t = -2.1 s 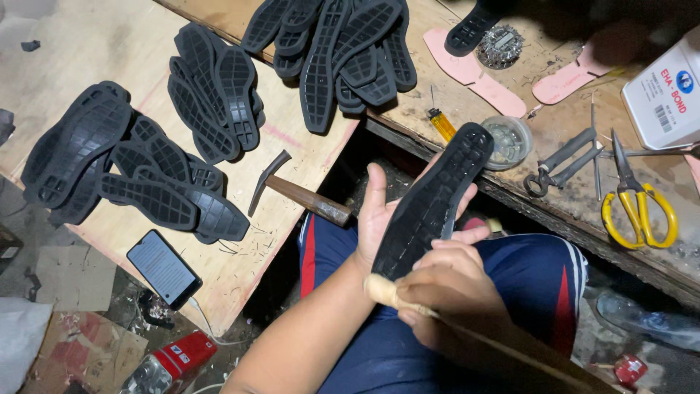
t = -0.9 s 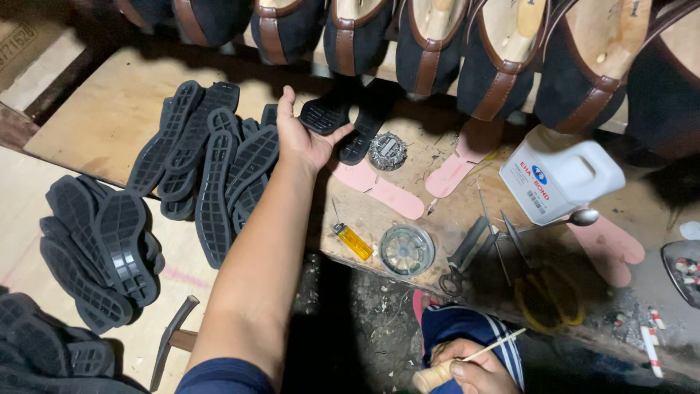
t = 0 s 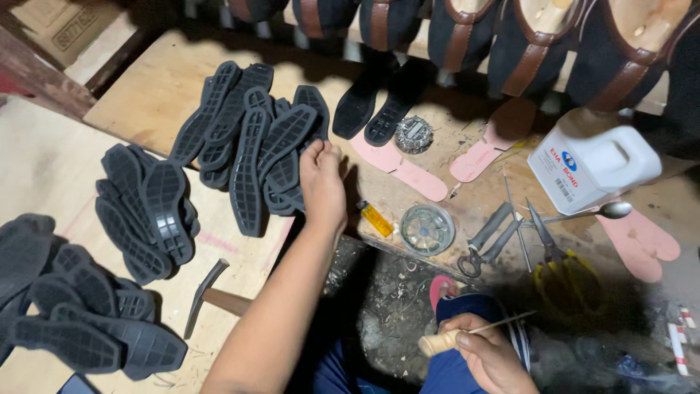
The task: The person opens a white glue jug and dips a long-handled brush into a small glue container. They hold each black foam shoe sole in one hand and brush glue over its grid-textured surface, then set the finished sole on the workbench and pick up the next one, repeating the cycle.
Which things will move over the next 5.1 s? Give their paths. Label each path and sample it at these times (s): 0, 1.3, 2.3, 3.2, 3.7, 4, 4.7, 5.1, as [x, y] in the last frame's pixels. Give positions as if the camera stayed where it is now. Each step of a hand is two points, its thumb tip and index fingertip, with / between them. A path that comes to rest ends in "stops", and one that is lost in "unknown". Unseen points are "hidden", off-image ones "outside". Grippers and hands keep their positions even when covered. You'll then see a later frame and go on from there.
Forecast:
long-handled glue brush: [472, 333] [420, 321] [466, 230] [482, 235] [463, 295] [411, 355] [440, 327] [467, 331]
black foam shoe sole: [237, 105] [224, 106] outside outside [326, 369] [332, 372] [334, 375] [314, 375]
left hand: [332, 151]/[324, 142] [225, 130]/[205, 113] [255, 380]/[311, 355] outside/[309, 347] [287, 384]/[347, 294] [291, 391]/[350, 300] outside/[347, 309] outside/[348, 305]
right hand: [462, 336]/[450, 328] [401, 329]/[392, 315] [438, 237]/[444, 223] [446, 232]/[455, 217] [428, 291]/[424, 268] [378, 344]/[379, 318] [412, 317]/[418, 301] [427, 324]/[425, 307]

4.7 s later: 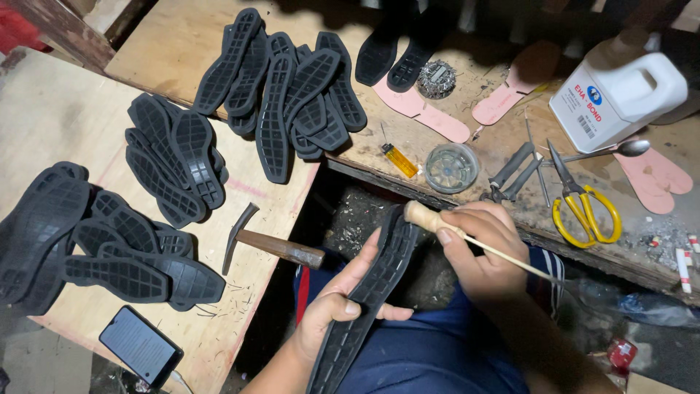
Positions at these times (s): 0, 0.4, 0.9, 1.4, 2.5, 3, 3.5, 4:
long-handled glue brush: [472, 241] [496, 246] [460, 261] [494, 173] [475, 254] [476, 250] [432, 309] [436, 308]
black foam shoe sole: [364, 301] [345, 303] [352, 312] [343, 281] [355, 269] [360, 248] [370, 220] [371, 223]
left hand: [348, 310]/[383, 232] [324, 296]/[384, 229] [334, 305]/[392, 241] [315, 266]/[365, 226] [319, 271]/[383, 207] [330, 246]/[385, 187] [345, 211]/[377, 161] [354, 202]/[372, 175]
right hand: [445, 234]/[452, 219] [458, 243]/[455, 228] [431, 257]/[431, 240] [463, 174]/[467, 163] [439, 251]/[437, 236] [436, 253]/[437, 237] [404, 301]/[402, 288] [397, 302]/[398, 287]

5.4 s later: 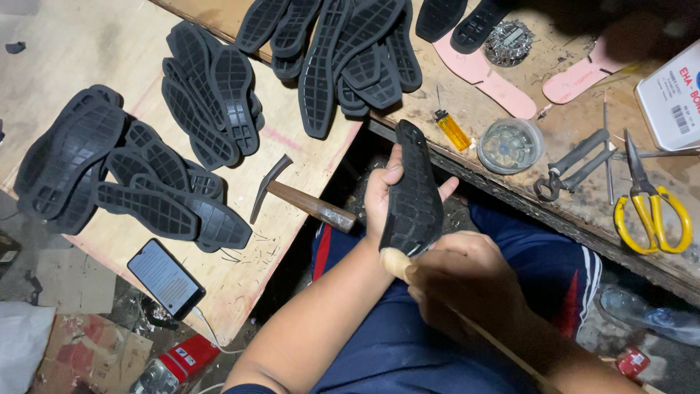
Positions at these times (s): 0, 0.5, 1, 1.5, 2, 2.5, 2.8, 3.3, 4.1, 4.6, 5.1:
long-handled glue brush: [451, 306] [481, 296] [566, 153] [576, 178] [490, 264] [512, 239] [531, 219] [544, 215] [464, 292] [472, 260] [465, 250]
black foam shoe sole: [413, 192] [405, 188] [388, 201] [414, 206] [428, 199] [425, 215] [417, 232] [418, 232] [414, 217] [428, 169] [434, 170]
left hand: [396, 169]/[411, 130] [381, 166]/[407, 124] [330, 164]/[411, 135] [353, 160]/[436, 142] [367, 155]/[441, 142] [357, 167]/[451, 155] [351, 178]/[453, 173] [356, 182]/[457, 176] [351, 170]/[445, 168] [361, 128]/[452, 113] [372, 129]/[451, 111]
right hand: [418, 286]/[418, 278] [435, 281]/[437, 273] [526, 154]/[534, 145] [532, 171]/[532, 156] [441, 263]/[449, 243] [466, 219]/[473, 202] [481, 209]/[490, 191] [491, 210]/[493, 193] [434, 256]/[436, 245] [421, 258]/[424, 242] [417, 243]/[422, 224]

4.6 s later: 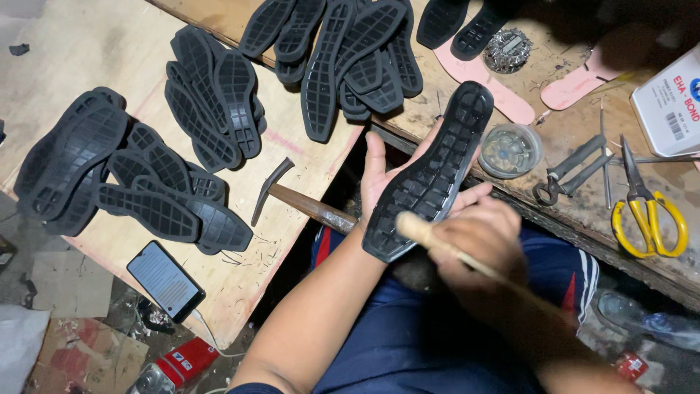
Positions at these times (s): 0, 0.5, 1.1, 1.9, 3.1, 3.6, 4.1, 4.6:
long-handled glue brush: [472, 263] [466, 252] [486, 265] [570, 227] [584, 218] [591, 219] [481, 270] [551, 219]
black foam shoe sole: [429, 173] [435, 174] [403, 170] [418, 206] [388, 256] [390, 260] [391, 261] [392, 254]
left hand: [363, 132]/[452, 118] [374, 133]/[452, 116] [346, 135]/[416, 110] [338, 161]/[444, 147] [343, 190]/[440, 194] [348, 197]/[439, 200] [356, 199]/[441, 204] [352, 196]/[436, 194]
right hand: [422, 260]/[425, 244] [418, 246]/[423, 226] [444, 252]/[453, 236] [522, 226]/[522, 212] [530, 214]/[527, 199] [535, 209]/[539, 193] [446, 255]/[451, 241] [508, 207]/[516, 193]

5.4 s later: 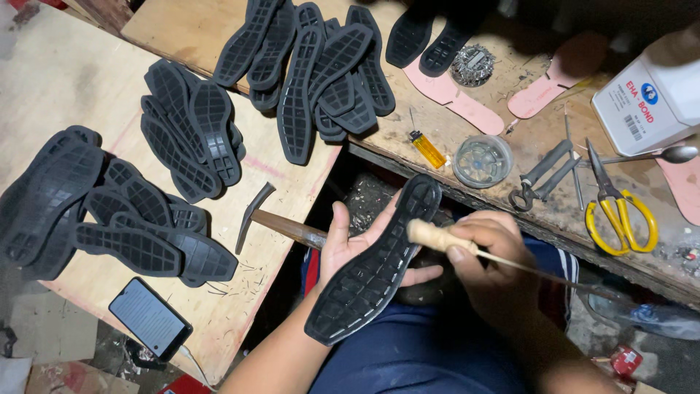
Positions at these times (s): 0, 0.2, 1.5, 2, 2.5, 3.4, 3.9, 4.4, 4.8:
long-handled glue brush: [492, 257] [471, 266] [523, 282] [520, 282] [518, 281] [507, 286] [511, 282] [560, 208] [514, 167]
black foam shoe sole: [374, 263] [380, 265] [294, 67] [293, 76] outside [385, 5] stops
black foam shoe sole: [245, 38] [245, 38] [245, 38] [245, 38] [245, 38] [245, 38] [255, 20] [245, 53] [341, 285]
left hand: [333, 200]/[410, 189] [347, 203]/[417, 194] [225, 59]/[234, 66] [237, 125]/[242, 96] outside outside [289, 83]/[250, 78] [180, 66]/[159, 53] [300, 222]/[347, 219]
right hand: [447, 255]/[451, 237] [426, 268]/[428, 249] [494, 289]/[473, 271] [485, 275]/[479, 270] [491, 278]/[487, 266] [476, 282]/[473, 269] [484, 278]/[480, 269] [518, 200]/[527, 184] [486, 166]/[493, 153]

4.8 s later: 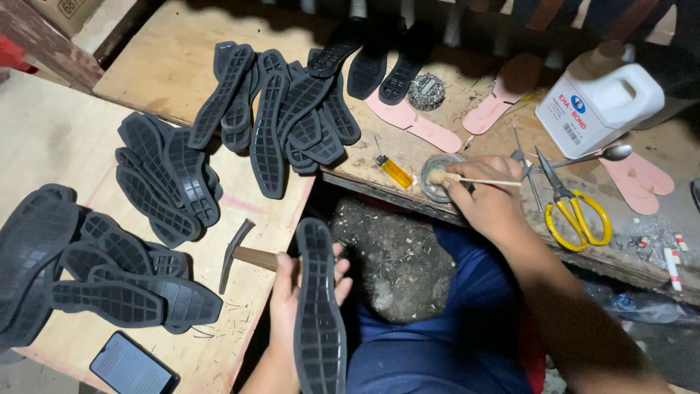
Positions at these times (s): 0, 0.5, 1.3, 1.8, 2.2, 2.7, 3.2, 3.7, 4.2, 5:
long-handled glue brush: [472, 181] [512, 202] [472, 242] [465, 272] [443, 305] [456, 297] [454, 289] [431, 313] [416, 319] [415, 324]
black foam shoe sole: [318, 312] [365, 294] [376, 295] [362, 290] [356, 283] [357, 258] [356, 234] stops
left hand: [278, 255]/[324, 246] [345, 293]/[375, 234] [366, 314]/[385, 237] [341, 302]/[372, 230] [328, 284]/[368, 230] [335, 242]/[386, 218] [344, 218]/[387, 188] [340, 206]/[379, 187] [352, 210]/[375, 182] [347, 227]/[378, 179]
right hand: [448, 183]/[452, 170] [482, 198]/[478, 183] [444, 230]/[449, 212] [440, 263]/[443, 247] [413, 297]/[416, 285] [416, 295]/[405, 279] [415, 293]/[416, 281] [391, 303]/[392, 302] [380, 318]/[376, 311] [383, 322]/[381, 314]

